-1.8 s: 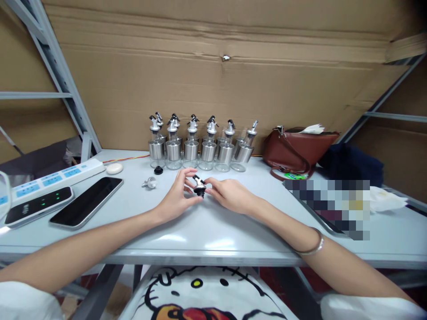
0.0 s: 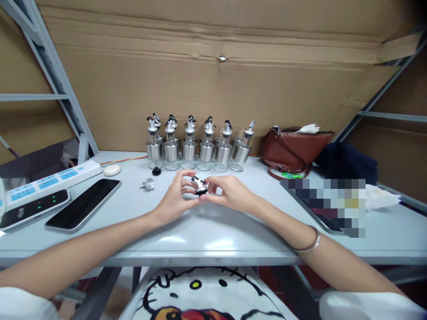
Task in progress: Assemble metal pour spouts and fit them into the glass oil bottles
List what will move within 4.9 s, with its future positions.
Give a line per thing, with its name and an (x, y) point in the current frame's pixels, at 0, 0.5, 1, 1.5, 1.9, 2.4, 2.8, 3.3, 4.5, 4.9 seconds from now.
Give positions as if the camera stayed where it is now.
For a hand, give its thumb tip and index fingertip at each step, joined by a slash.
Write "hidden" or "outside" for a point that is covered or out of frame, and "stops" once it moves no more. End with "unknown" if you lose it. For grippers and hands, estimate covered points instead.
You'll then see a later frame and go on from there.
metal pour spout with black stopper: (200, 186) (201, 187) (202, 184) (201, 185) (201, 189) (192, 177) (193, 176) (195, 179) (197, 142) (202, 143)
glass oil bottle with steel sleeve: hidden hidden hidden hidden hidden hidden hidden (223, 130) (201, 189) (201, 190)
left hand: (203, 198)/(195, 177) (198, 189)/(192, 179) (196, 186)/(193, 182) (196, 184)/(191, 188) (196, 188)/(193, 191) (191, 180)/(187, 195) (192, 181)/(187, 195) (193, 180)/(187, 193) (193, 137)/(180, 144) (198, 135)/(189, 140)
right hand: (201, 197)/(206, 193) (210, 194)/(201, 186) (211, 191)/(199, 174) (206, 194)/(199, 177) (202, 197)/(200, 185) (232, 101)/(229, 106) (224, 104)/(219, 127) (223, 95)/(226, 110) (206, 161)/(210, 135) (207, 162)/(209, 136)

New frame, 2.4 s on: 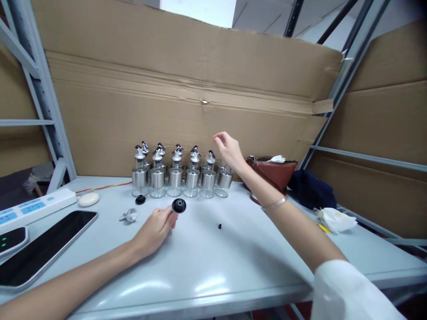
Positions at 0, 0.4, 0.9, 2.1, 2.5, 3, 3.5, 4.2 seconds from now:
metal pour spout with black stopper: (178, 206) (179, 206) (181, 209) (183, 174) (187, 175) (190, 180) (186, 186) (186, 190)
glass oil bottle with steel sleeve: hidden hidden (208, 159) (187, 222) (186, 224) (183, 226) (179, 230) (182, 230)
left hand: (177, 210)/(172, 227) (177, 211)/(172, 227) (179, 210)/(172, 225) (179, 169)/(167, 175) (184, 168)/(176, 172) (188, 174)/(194, 169) (185, 178)/(184, 178) (192, 176)/(179, 184)
right hand: (214, 136)/(212, 140) (208, 137)/(205, 156) (207, 130)/(210, 142) (191, 193)/(195, 168) (192, 194)/(194, 169) (181, 204)/(194, 185) (177, 208)/(191, 192) (177, 207)/(192, 190)

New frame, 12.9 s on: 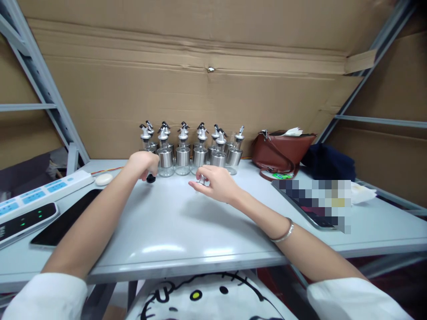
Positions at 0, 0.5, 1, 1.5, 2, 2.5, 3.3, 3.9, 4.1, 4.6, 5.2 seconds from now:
bare silver spout piece: (202, 180) (198, 183) (163, 193) (144, 200) (125, 206) (126, 222) stops
glass oil bottle with steel sleeve: (233, 158) (233, 158) (233, 158) (233, 158) (233, 158) (233, 158) (233, 158) (233, 158) (233, 158) (233, 158) (244, 148)
metal pour spout with black stopper: (240, 134) (240, 134) (240, 134) (240, 134) (240, 134) (240, 134) (240, 134) (240, 134) (240, 134) (239, 135) (262, 117)
small black spout cap: hidden hidden hidden (226, 201) (230, 208) stops
left hand: (155, 178)/(150, 180) (158, 182)/(153, 182) (177, 197)/(181, 188) (162, 188)/(158, 188) (155, 197)/(146, 202) (153, 186)/(148, 186) (140, 225)/(149, 211) (180, 192)/(176, 188) (202, 210)/(197, 195) (205, 226)/(202, 202) unknown
right hand: (190, 184)/(199, 183) (188, 187)/(193, 189) (193, 192)/(184, 192) (231, 202)/(228, 202) (234, 213)/(232, 209) (215, 186)/(211, 176) (230, 212)/(226, 207) (225, 154)/(230, 156) (241, 146)/(250, 139) (230, 160)/(239, 149) (241, 147)/(252, 138)

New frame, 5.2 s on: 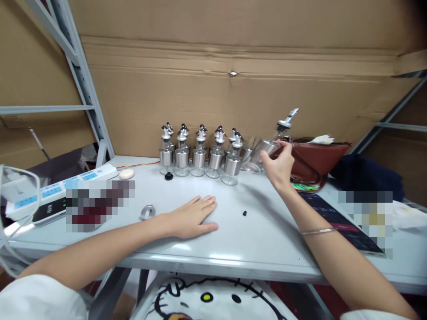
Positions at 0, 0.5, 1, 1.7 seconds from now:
glass oil bottle with steel sleeve: (265, 153) (233, 166) (234, 170) (249, 161)
metal pour spout with black stopper: (287, 121) (245, 133) (239, 141) (261, 139)
right hand: (261, 151)/(273, 143) (232, 166)/(240, 154) (232, 169)/(239, 161) (250, 161)/(259, 155)

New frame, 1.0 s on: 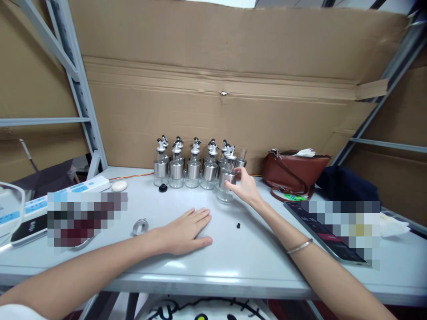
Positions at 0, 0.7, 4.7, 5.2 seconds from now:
glass oil bottle with steel sleeve: (227, 182) (242, 173) (200, 199) (200, 204)
metal pour spout with black stopper: (231, 155) (252, 153) (208, 165) (211, 162)
smartphone in a light case: (88, 220) (88, 220) (135, 311) (129, 314)
left hand: (213, 241)/(211, 217) (212, 241)/(211, 217) (137, 288)/(138, 276) unknown
right hand: (226, 181)/(232, 173) (242, 173)/(250, 167) (197, 169)/(201, 167) (203, 162)/(202, 163)

